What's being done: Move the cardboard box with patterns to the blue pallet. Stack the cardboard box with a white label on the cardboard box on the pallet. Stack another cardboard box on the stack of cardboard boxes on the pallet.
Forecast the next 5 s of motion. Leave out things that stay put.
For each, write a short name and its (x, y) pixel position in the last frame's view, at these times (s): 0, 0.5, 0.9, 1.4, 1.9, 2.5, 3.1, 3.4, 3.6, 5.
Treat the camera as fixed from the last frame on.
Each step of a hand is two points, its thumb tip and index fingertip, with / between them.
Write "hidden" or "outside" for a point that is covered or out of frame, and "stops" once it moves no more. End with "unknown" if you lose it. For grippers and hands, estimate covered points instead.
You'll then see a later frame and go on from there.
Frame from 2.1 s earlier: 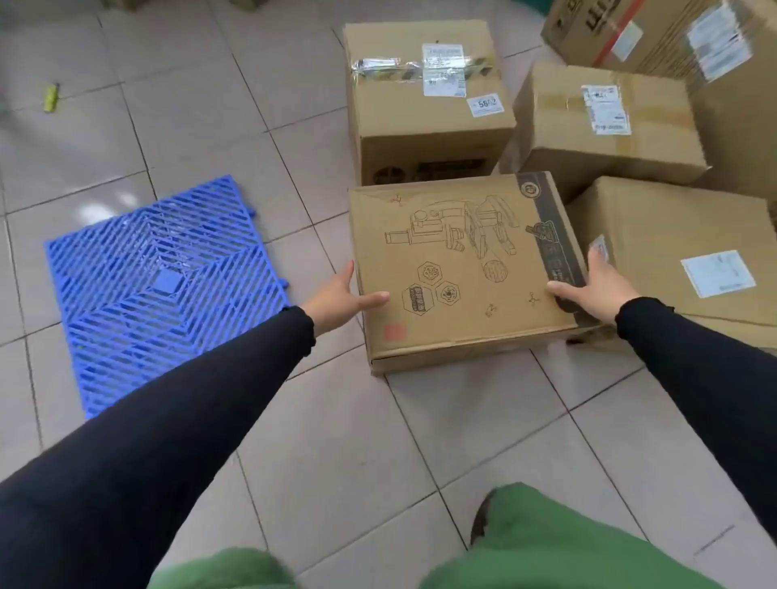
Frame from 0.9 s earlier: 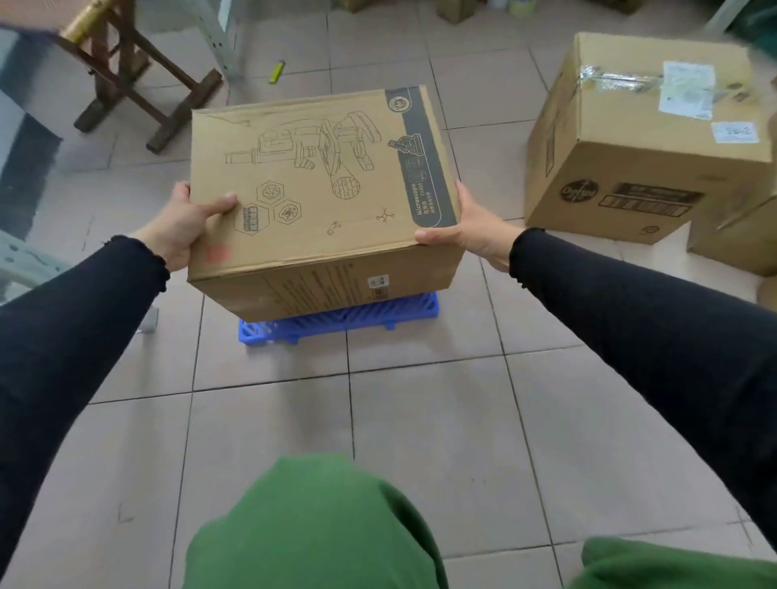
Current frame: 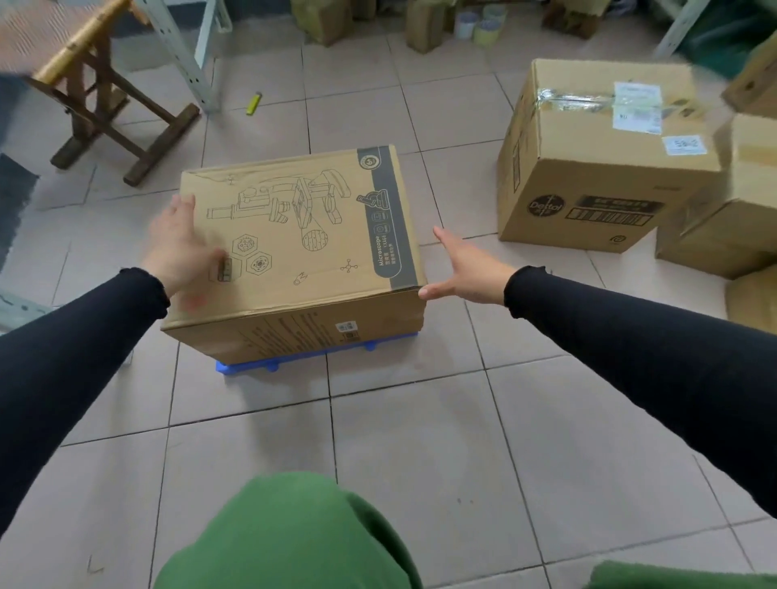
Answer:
creased cardboard box with white label: (755, 298) (755, 298) (755, 298) (755, 298) outside outside (349, 89) (271, 161) (263, 172) (293, 190)
left hand: (227, 251)/(197, 204) (517, 245)/(517, 194) outside outside outside (755, 228)/(719, 133) (228, 92)/(186, 52) (148, 157)/(133, 135) (148, 166)/(129, 143) (711, 183)/(712, 134)
right hand: (416, 295)/(432, 228) (658, 307)/(685, 244) outside outside outside outside (485, 207)/(534, 145) (380, 230)/(427, 176) (367, 238)/(416, 185) outside

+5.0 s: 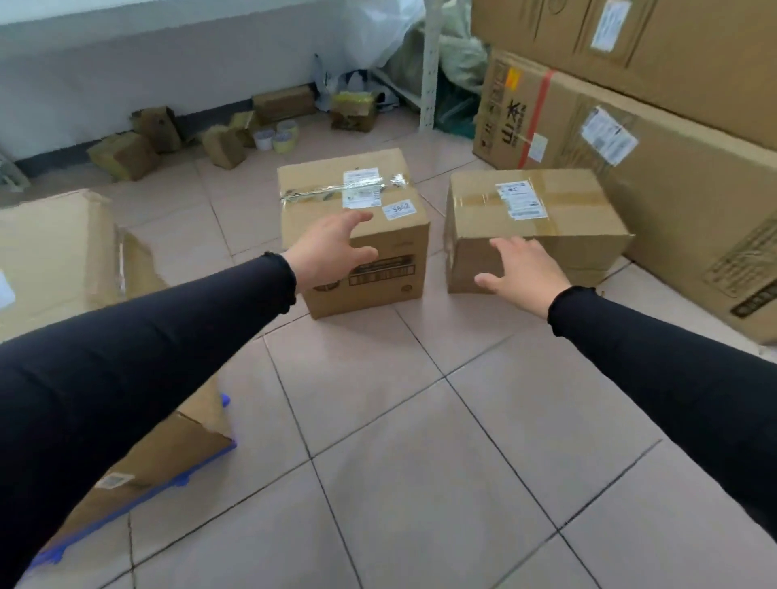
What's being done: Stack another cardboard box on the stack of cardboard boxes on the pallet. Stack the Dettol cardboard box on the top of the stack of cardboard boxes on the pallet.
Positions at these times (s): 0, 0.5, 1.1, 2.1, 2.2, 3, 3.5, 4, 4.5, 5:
cardboard box with brown tape: (534, 225) (534, 225) (512, 225) (17, 45) outside outside outside stops
left hand: (376, 247)/(370, 209) (487, 235)/(469, 219) (484, 219)/(463, 212) outside outside outside outside (177, 127)/(133, 50) (324, 240)/(298, 215) (305, 228)/(288, 230)
right hand: (478, 274)/(495, 240) (607, 271)/(645, 252) (587, 252)/(620, 242) (88, 97)/(133, 84) outside/(22, 104) outside (25, 292)/(31, 207) (324, 204)/(339, 124) (436, 254)/(451, 214) (402, 269)/(418, 240)

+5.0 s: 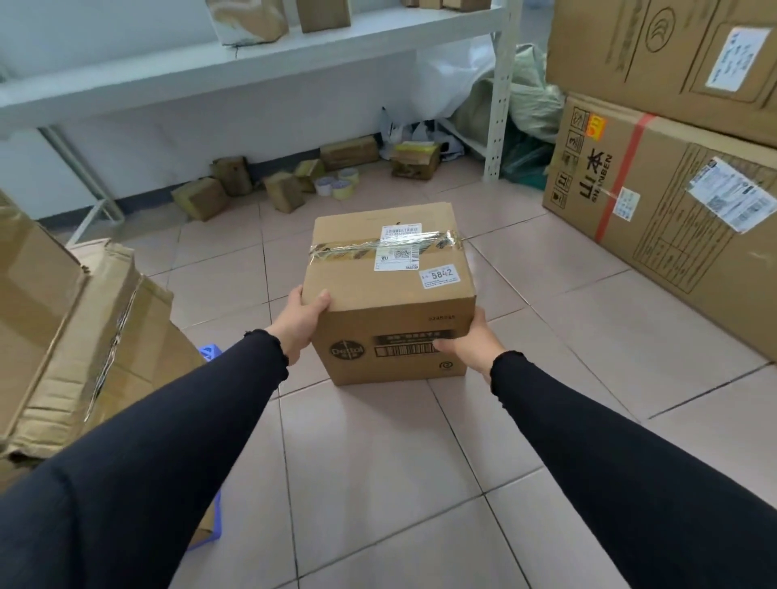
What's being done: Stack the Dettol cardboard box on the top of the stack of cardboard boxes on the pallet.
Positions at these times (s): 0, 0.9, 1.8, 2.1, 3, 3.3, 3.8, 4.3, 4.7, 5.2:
Dettol cardboard box: (391, 294) outside hidden outside outside stops
left hand: (325, 290)/(311, 288) outside unknown
right hand: (437, 346)/(462, 310) outside unknown

